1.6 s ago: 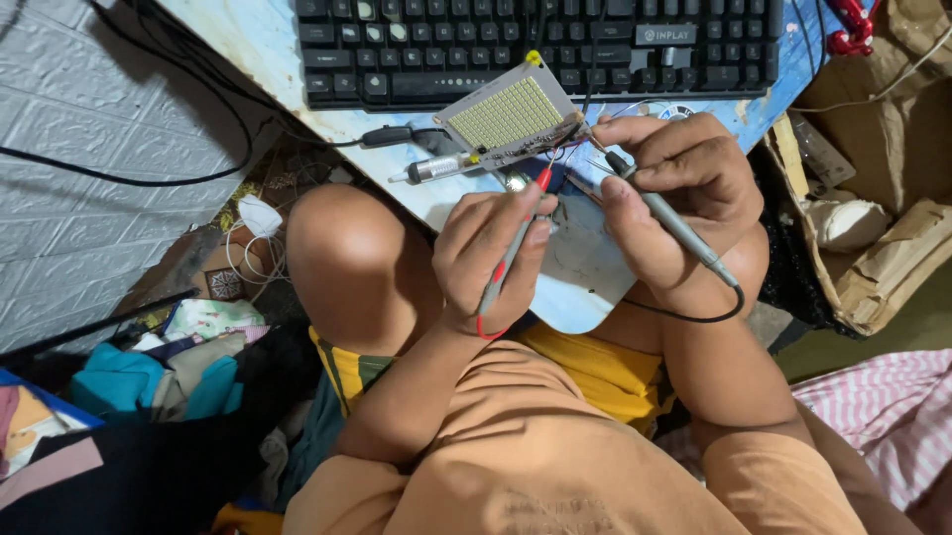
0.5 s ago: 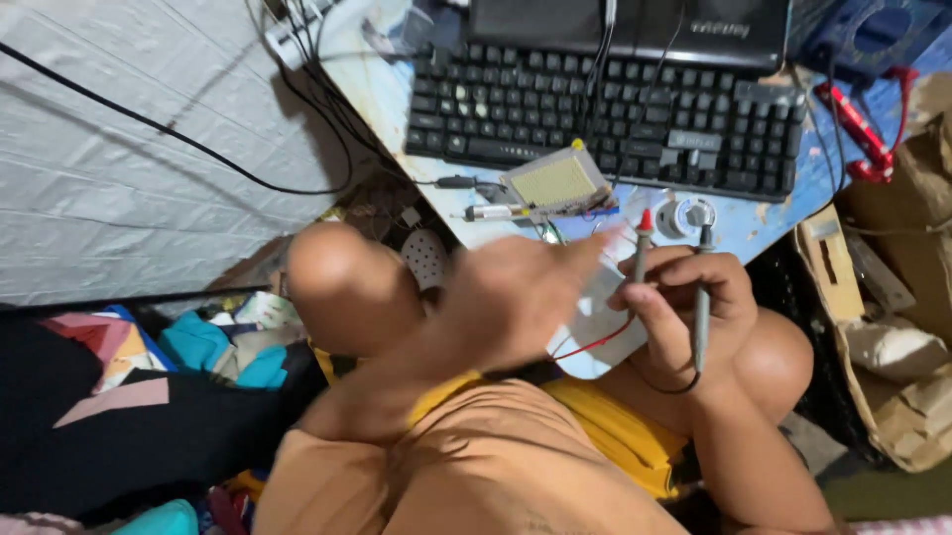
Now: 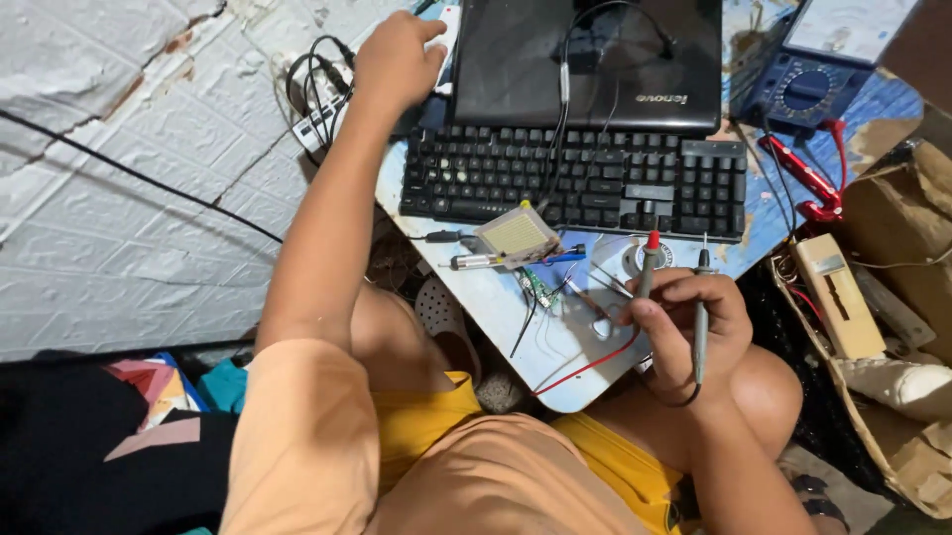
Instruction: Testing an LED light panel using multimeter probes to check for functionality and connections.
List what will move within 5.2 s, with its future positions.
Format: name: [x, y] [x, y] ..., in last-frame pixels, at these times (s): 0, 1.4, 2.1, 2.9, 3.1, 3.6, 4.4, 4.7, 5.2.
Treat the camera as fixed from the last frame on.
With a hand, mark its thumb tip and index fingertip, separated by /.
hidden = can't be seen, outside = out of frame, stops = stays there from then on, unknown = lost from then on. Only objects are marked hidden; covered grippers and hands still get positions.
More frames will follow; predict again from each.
red-tipped multimeter probe: [649, 270] [659, 257] [644, 254] [535, 310] [517, 315] [498, 318] stops
black-tipped multimeter probe: [701, 315] [714, 301] [700, 296] [590, 356] [619, 345] [602, 324] [594, 315] stops
white remote control: [446, 42] [347, 115] [419, 3] [396, 46] stops
left hand: [440, 47]/[442, 25] [340, 124]/[332, 121] [417, 21]/[401, 3] [548, 335]/[564, 310] [541, 315]/[547, 300] [527, 307]/[528, 296] [518, 302]/[527, 292] stops
right hand: [643, 302]/[671, 302] [656, 286]/[682, 285] [640, 283]/[667, 281] [531, 360]/[552, 345] [604, 367]/[582, 290] [563, 299]/[582, 280] [548, 284]/[566, 276] stops

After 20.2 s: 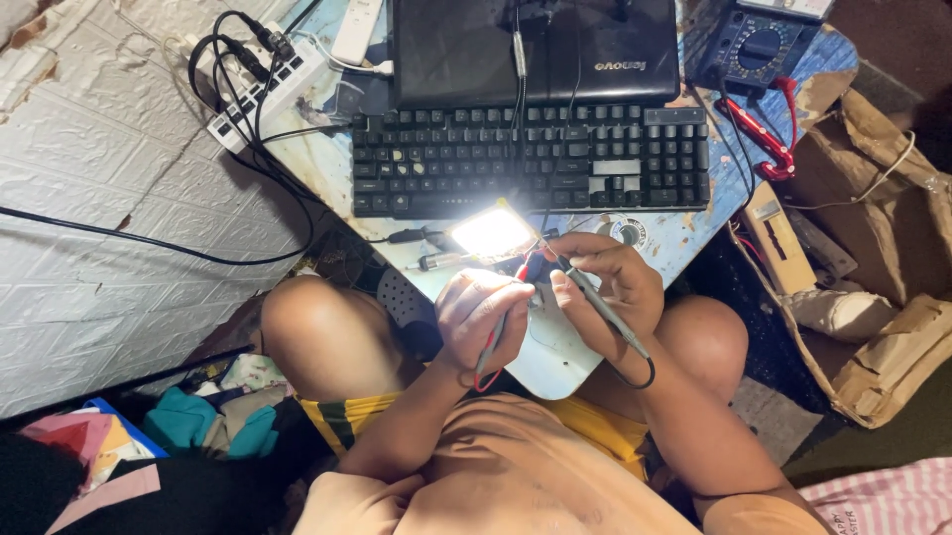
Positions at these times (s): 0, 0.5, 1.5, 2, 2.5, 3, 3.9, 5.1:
black-tipped multimeter probe: [602, 308] [602, 307] [602, 306] [602, 308] [604, 305] [603, 310] [584, 319] [585, 319]

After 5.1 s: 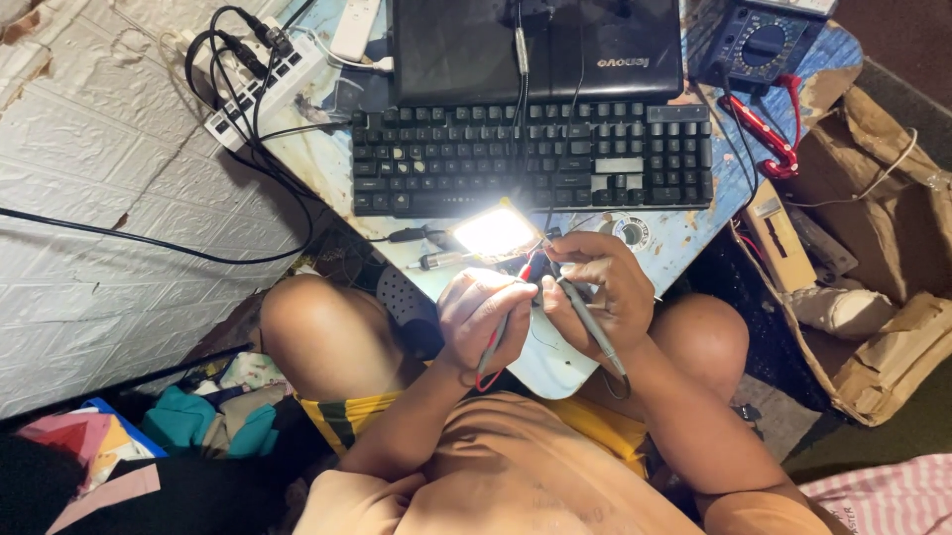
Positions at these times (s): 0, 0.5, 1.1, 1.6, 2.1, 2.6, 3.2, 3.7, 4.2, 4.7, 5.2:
black-tipped multimeter probe: [588, 320] [594, 318] [736, 241] [620, 238] [602, 290] [606, 291] [597, 286] [598, 282] [624, 255] [612, 250] [607, 254]
right hand: [544, 278]/[561, 276] [549, 276]/[566, 272] [642, 248]/[642, 237] [557, 252]/[558, 240] [547, 281]/[553, 266] [553, 278]/[555, 267] [543, 273]/[551, 263] [543, 269]/[552, 261] [563, 257]/[567, 246] [552, 250]/[556, 245] [547, 251]/[551, 247]

